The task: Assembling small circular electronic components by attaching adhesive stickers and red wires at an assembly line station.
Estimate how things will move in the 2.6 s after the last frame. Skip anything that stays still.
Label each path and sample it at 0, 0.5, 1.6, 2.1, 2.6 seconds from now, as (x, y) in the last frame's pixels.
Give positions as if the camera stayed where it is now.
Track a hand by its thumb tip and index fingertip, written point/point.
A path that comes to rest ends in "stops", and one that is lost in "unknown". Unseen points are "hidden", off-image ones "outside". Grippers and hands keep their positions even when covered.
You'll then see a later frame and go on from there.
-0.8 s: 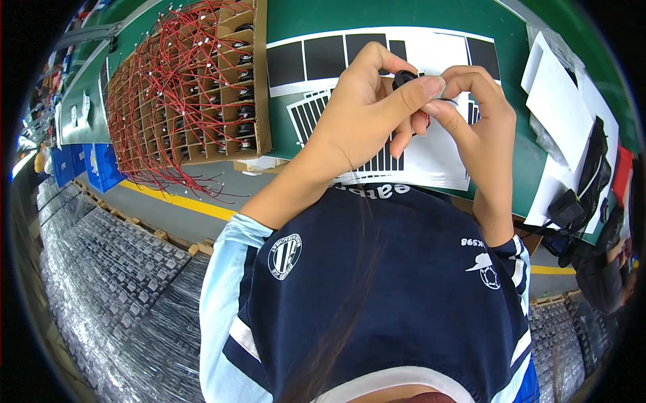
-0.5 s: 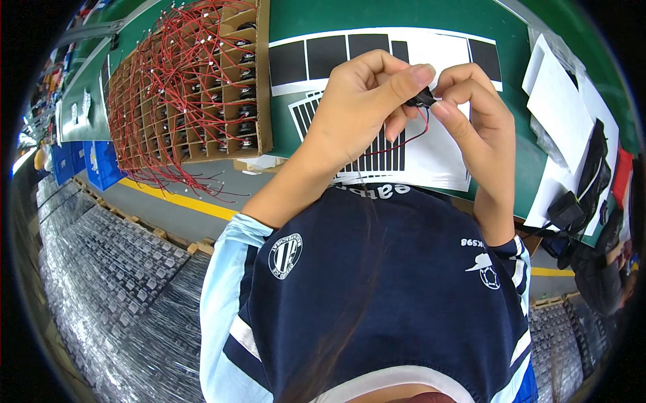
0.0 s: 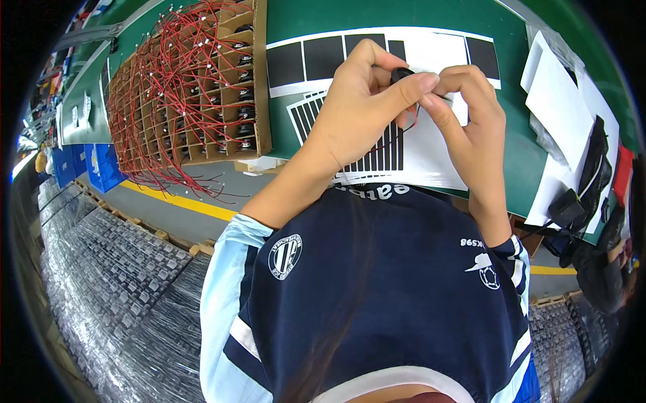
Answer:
small round black speaker with red wire: (408, 84) (416, 92) (417, 89) (423, 91) (425, 91)
left hand: (430, 78)/(405, 77) (414, 67)/(415, 80) (423, 73)/(429, 75) (415, 73)/(434, 75) (414, 73)/(420, 71)
right hand: (425, 97)/(442, 97) (429, 104)/(438, 102) (435, 106)/(448, 104) (437, 112)/(446, 107) (434, 115)/(448, 112)

